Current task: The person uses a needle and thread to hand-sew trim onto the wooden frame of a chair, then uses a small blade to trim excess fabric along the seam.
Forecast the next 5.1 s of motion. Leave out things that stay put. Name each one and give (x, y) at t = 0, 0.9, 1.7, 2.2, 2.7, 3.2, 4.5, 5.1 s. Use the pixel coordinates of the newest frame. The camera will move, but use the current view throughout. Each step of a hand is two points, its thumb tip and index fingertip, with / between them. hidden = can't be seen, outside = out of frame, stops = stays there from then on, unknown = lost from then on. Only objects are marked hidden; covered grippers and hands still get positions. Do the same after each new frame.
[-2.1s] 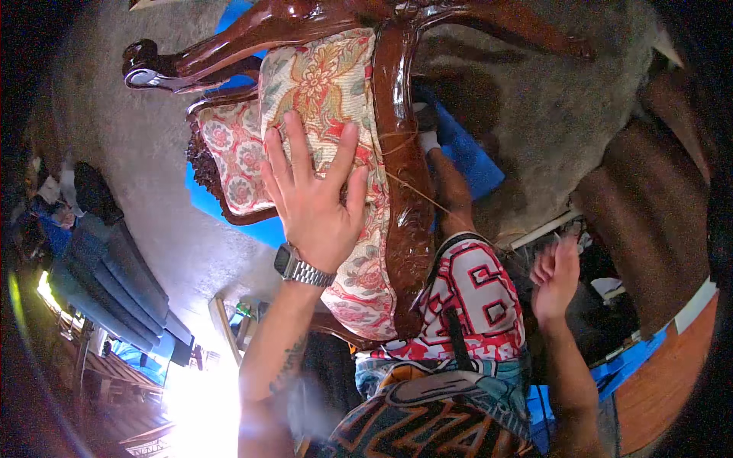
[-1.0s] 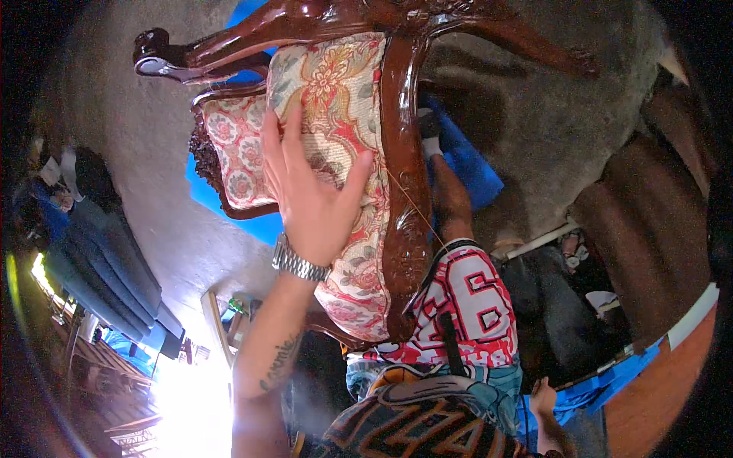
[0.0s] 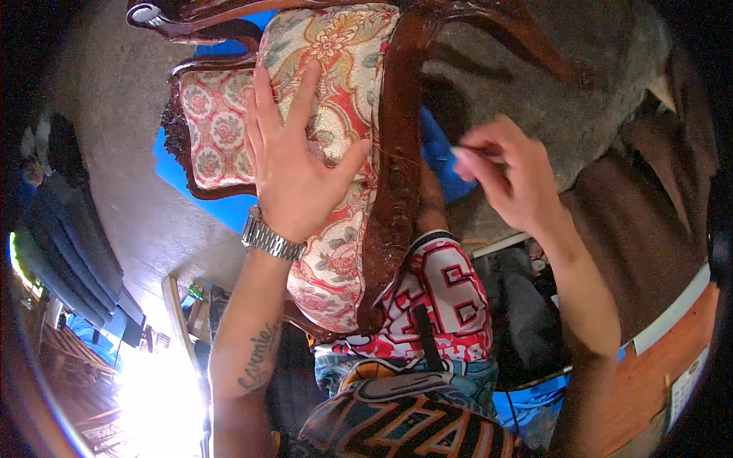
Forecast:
needle with tan thread: (456, 149) (382, 117) (381, 122) (381, 138) (380, 129) (380, 129) (433, 228) (601, 268)
left hand: (356, 144)/(316, 60) (361, 142)/(329, 55) (357, 148)/(331, 57) (355, 149)/(329, 58) (352, 148)/(331, 57) (355, 148)/(332, 54) (420, 238)/(415, 224) (468, 249)/(484, 219)
right hand: (462, 150)/(464, 148) (393, 116)/(389, 103) (396, 116)/(397, 112) (398, 141)/(403, 120) (389, 124)/(387, 117) (393, 123)/(397, 112) (439, 242)/(439, 199) (667, 261)/(663, 250)

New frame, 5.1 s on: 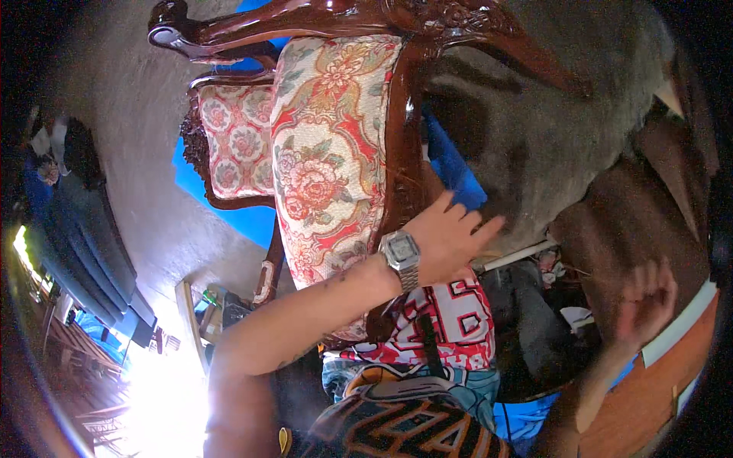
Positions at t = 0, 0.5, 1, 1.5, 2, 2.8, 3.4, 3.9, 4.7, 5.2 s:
needle with tan thread: (596, 281) (415, 187) (570, 236) (391, 139) (393, 140) (386, 145) (387, 147) (383, 162) (380, 165) (384, 169)
left hand: (468, 263)/(483, 234) (481, 231)/(500, 213) (388, 217)/(385, 181) (398, 219)/(374, 169) (388, 210)/(374, 162) (383, 211)/(384, 172) (381, 210)/(382, 179) (375, 211)/(376, 185) (365, 209)/(368, 184) (368, 208)/(369, 185)
right hand: (666, 271)/(661, 261) (639, 360)/(639, 355) (594, 232)/(588, 226) (403, 139)/(411, 131) (404, 144)/(406, 133) (397, 142)/(403, 139) (397, 140)/(402, 136) (390, 158)/(400, 146) (387, 146)/(395, 134) (388, 151)/(394, 146)

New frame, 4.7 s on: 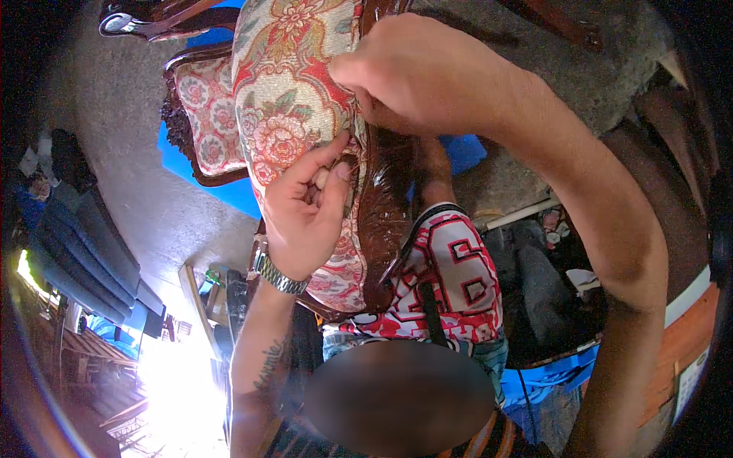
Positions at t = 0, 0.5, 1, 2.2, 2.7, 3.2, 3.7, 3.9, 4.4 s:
needle with tan thread: (353, 114) (356, 118) (361, 118) (354, 120) (353, 127) (361, 133) (347, 141) (348, 141) (544, 275)
left hand: (342, 168)/(343, 139) (345, 167)/(345, 140) (347, 166)/(349, 138) (348, 181)/(341, 142) outside unknown
right hand: (360, 91)/(368, 75) (361, 95)/(367, 89) (354, 97)/(362, 85) (361, 105)/(385, 88) (359, 92)/(370, 88) (381, 159)/(380, 139) (361, 149)/(364, 140) (359, 156)/(360, 154) (550, 285)/(549, 282)

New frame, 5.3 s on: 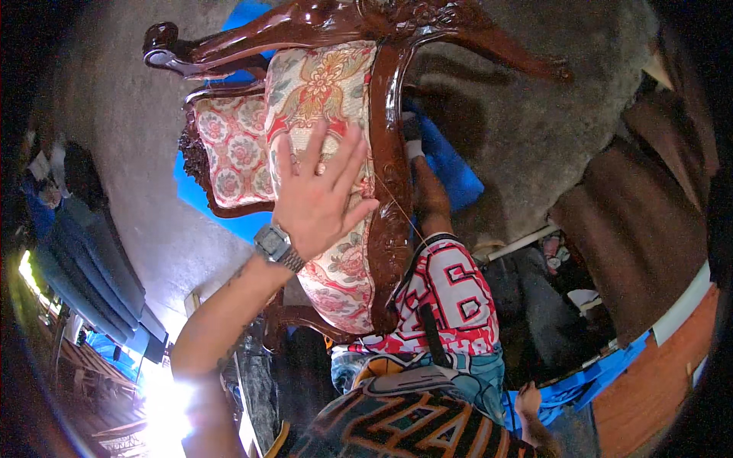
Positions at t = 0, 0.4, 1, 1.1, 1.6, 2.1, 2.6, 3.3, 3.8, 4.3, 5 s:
carved wooden armchair with floral upholstery: (321, 177) (321, 177) (321, 177) (321, 177) (322, 179) (306, 174) (320, 206) (312, 220) (310, 199) (311, 214) (307, 220)
needle with tan thread: (525, 386) (530, 377) (306, 72) (312, 81) (322, 157) stops
pliers with red and black handles: hidden hidden outside outside outside outside outside (392, 16) (370, 221) (346, 247) (326, 277)
left hand: (368, 199)/(358, 138) (378, 225)/(366, 173) (406, 233)/(377, 186) (411, 230)/(384, 182) (408, 229)/(352, 192) (348, 222)/(287, 225) (318, 289)/(284, 292) (313, 276)/(276, 282) (312, 256)/(272, 269) (314, 252)/(274, 266) (316, 252)/(274, 264)
right hand: (526, 384)/(527, 388) (533, 375)/(533, 379) (338, 84)/(331, 73) (334, 86)/(330, 82) (478, 46)/(482, 11) (457, 28)/(457, 12) outside outside (416, 178)/(398, 172) (394, 200)/(377, 187) (379, 237)/(387, 221)

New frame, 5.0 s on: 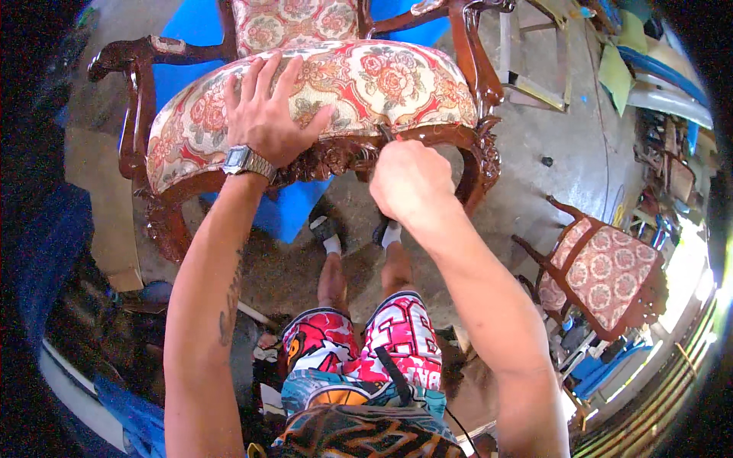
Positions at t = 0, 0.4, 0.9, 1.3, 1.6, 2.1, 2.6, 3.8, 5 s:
carved wooden armchair with floral upholstery: (332, 92) (337, 90) (342, 91) (339, 92) (325, 96) (319, 98) (313, 100) (287, 108) (299, 104)
pliers with red and black handles: (389, 137) (395, 154) (412, 227) (420, 163) (406, 134) (397, 129) (393, 122) (356, 146) (377, 131)
left hand: (321, 108)/(297, 57) (318, 106)/(291, 57) (312, 104)/(289, 57) (312, 102)/(291, 57) (308, 103)/(288, 58) (306, 108)/(278, 60) (306, 107)/(277, 60) (273, 114)/(252, 72) (282, 113)/(258, 68)
right hand: (386, 173)/(394, 175) (382, 161)/(391, 166) (397, 225)/(380, 232) (400, 167)/(401, 166) (397, 145)/(415, 157) (398, 136)/(424, 149) (398, 130)/(428, 142) (363, 162)/(380, 163) (380, 143)/(403, 141)

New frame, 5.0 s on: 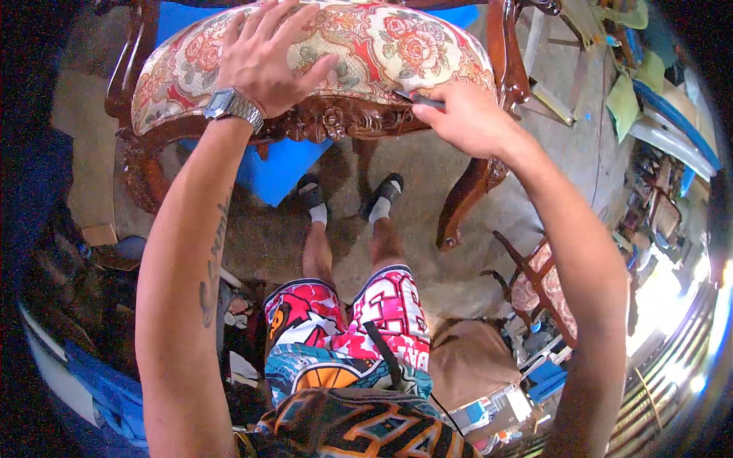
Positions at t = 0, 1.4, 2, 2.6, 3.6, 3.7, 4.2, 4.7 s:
carved wooden armchair with floral upholstery: (334, 55) (319, 54) (319, 57) (321, 61) (325, 57) (325, 59) (318, 61) (292, 74)
pliers with red and black handles: (424, 102) (403, 115) (413, 99) (406, 92) (411, 100) (410, 96) (395, 85) (390, 124)
left hand: (315, 60)/(300, 7) (299, 55)/(291, 7) (296, 58)/(282, 7) (301, 57)/(286, 7) (294, 53)/(281, 2) (294, 53)/(282, 3) (293, 54)/(282, 5) (278, 75)/(268, 23)
right hand: (415, 115)/(436, 118) (392, 125)/(412, 135) (403, 109)/(421, 129) (405, 111)/(439, 112) (406, 108)/(422, 129) (404, 107)/(424, 127) (399, 93)/(432, 115) (380, 132)/(405, 142)

